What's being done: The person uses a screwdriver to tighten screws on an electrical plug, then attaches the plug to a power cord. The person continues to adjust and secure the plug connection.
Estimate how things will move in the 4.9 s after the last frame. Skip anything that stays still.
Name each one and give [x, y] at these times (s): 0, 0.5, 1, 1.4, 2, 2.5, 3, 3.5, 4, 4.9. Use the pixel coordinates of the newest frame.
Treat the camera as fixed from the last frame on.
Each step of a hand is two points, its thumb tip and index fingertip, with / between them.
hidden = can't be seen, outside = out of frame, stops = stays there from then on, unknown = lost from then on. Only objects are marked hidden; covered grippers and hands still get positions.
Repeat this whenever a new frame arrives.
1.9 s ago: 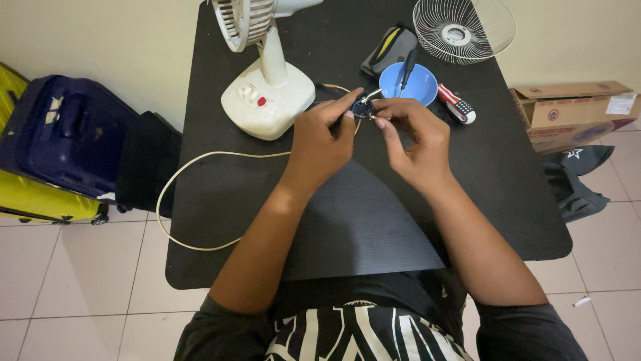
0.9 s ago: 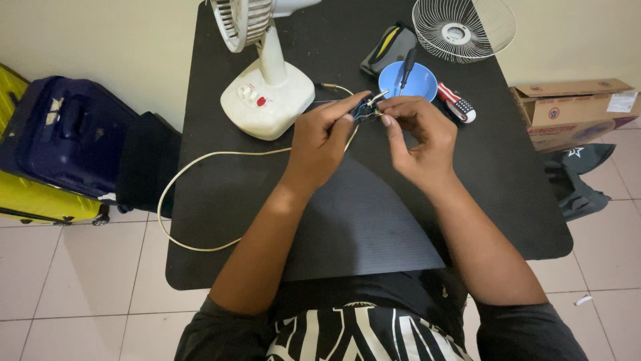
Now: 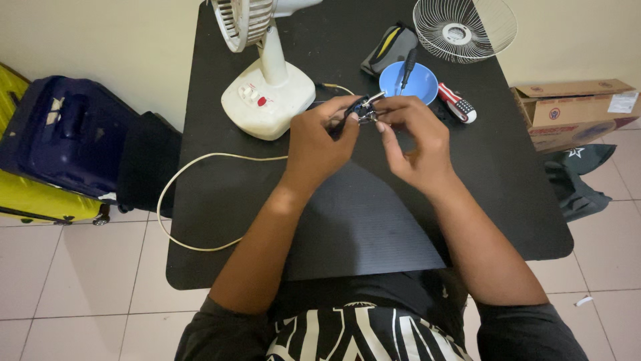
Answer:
left hand: [356, 114]/[361, 97] [359, 115]/[361, 96] [357, 111]/[360, 94] [361, 112]/[367, 89] [365, 122]/[367, 92] [362, 121]/[363, 91] [363, 124]/[365, 96] [362, 120]/[363, 95] [366, 124]/[366, 92] [367, 125]/[366, 106]

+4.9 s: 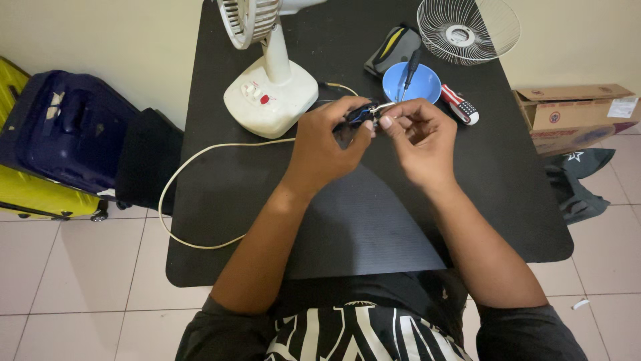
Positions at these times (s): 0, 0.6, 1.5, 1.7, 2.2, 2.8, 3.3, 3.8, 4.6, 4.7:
left hand: [372, 124]/[371, 105] [371, 122]/[367, 105] [374, 128]/[371, 112] [372, 130]/[371, 115] [364, 129]/[363, 115] [363, 129]/[360, 120] [363, 130]/[363, 114] stops
right hand: [384, 119]/[388, 116] [381, 121]/[386, 119] [381, 122]/[384, 109] [380, 123]/[382, 110] [371, 119]/[376, 109] [366, 127]/[370, 115] [369, 121]/[372, 107] [381, 113]/[375, 105] [376, 115]/[376, 113] [374, 116]/[376, 115]

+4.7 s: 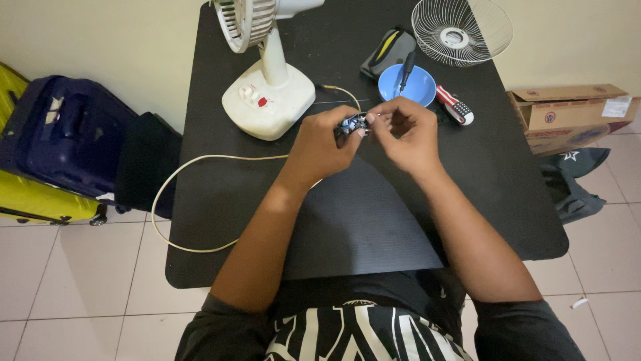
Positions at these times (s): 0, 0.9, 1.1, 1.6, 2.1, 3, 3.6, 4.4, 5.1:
black two-pin plug body: [356, 123] [353, 117] [355, 118] [355, 116] [355, 114] [350, 112] [341, 119] [350, 124] [351, 123]
black plug cover: [437, 117] [437, 117] [437, 117] [437, 117] [437, 117] [437, 117] [434, 115] [431, 114] [394, 116]
left hand: [364, 128]/[360, 115] [357, 125]/[354, 109] [354, 125]/[354, 113] [344, 116]/[354, 109] [345, 110]/[354, 106] [357, 118]/[354, 106] [348, 122]/[342, 115] [358, 128]/[354, 122] [359, 128]/[355, 119]
right hand: [371, 118]/[372, 117] [373, 117]/[372, 124] [372, 116]/[374, 125] [372, 116]/[372, 113] [371, 115]/[375, 118] [372, 117]/[370, 115] [387, 105]/[390, 104] [432, 127]/[444, 118] [405, 118]/[408, 117]

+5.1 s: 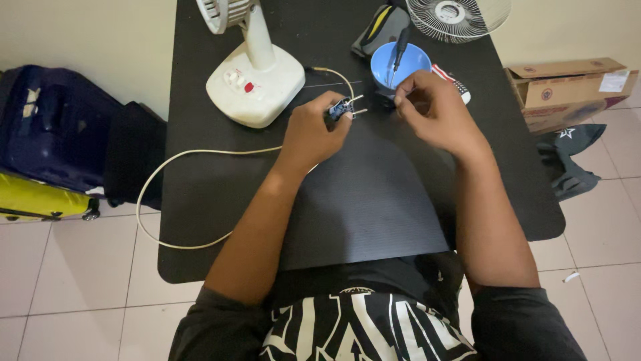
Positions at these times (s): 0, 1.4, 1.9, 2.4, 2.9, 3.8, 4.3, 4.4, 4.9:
black plug cover: [386, 99] [342, 111] [340, 113] [341, 111] [342, 114] [345, 101] stops
left hand: [349, 113]/[345, 104] [333, 103]/[340, 102] [333, 98]/[340, 111] [344, 115]/[347, 103] [342, 124]/[347, 102] [345, 109]/[341, 86] [349, 109]/[345, 94] [351, 106]/[346, 93] [350, 103]/[344, 86]
right hand: [397, 102]/[400, 100] [349, 131]/[347, 98] [347, 129]/[345, 99] [350, 129]/[347, 99] [350, 131]/[348, 102] [360, 113]/[357, 83] [362, 110]/[363, 94] stops

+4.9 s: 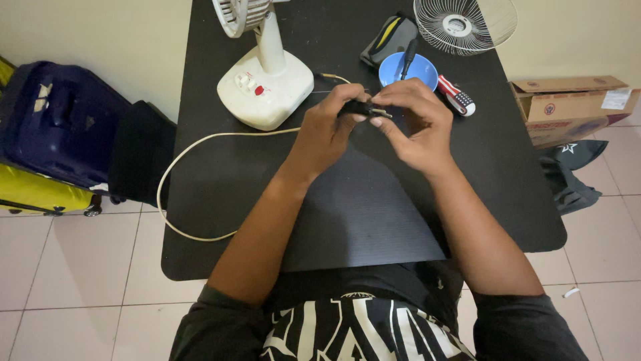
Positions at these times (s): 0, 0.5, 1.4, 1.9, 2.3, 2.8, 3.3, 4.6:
black plug cover: [361, 106] [369, 109] [371, 118] [369, 116] [371, 117] [368, 117] [366, 111] [363, 111]
left hand: [364, 110]/[359, 92] [365, 115]/[366, 98] [359, 116]/[369, 105] [353, 115]/[367, 102] [357, 123]/[369, 106] [374, 128]/[369, 101] [364, 119]/[369, 95] [363, 118]/[368, 103]
right hand: [372, 120]/[378, 101] [379, 117]/[383, 101] [382, 127]/[386, 110] [381, 124]/[382, 102] [380, 129]/[388, 117] [381, 131]/[385, 116] [388, 119]/[390, 112] [375, 122]/[383, 108]

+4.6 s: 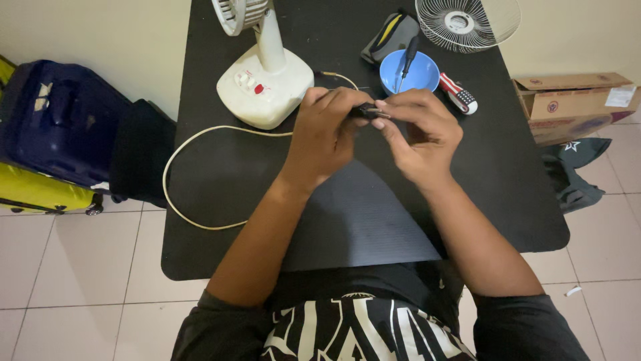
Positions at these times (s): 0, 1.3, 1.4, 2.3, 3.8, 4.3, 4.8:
black plug cover: [363, 109] [366, 103] [364, 103] [359, 100] [309, 82] [331, 94] [319, 93]
left hand: [363, 116]/[367, 101] [369, 114]/[366, 88] [366, 111]/[364, 88] [359, 108]/[362, 88] [319, 92]/[343, 79] [360, 112]/[362, 106] [355, 108]/[353, 106]
right hand: [375, 120]/[382, 106] [388, 98]/[386, 97] [387, 97]/[384, 97] [375, 110]/[385, 76] [377, 123]/[374, 92] [377, 120]/[376, 89] [379, 107]/[380, 101]

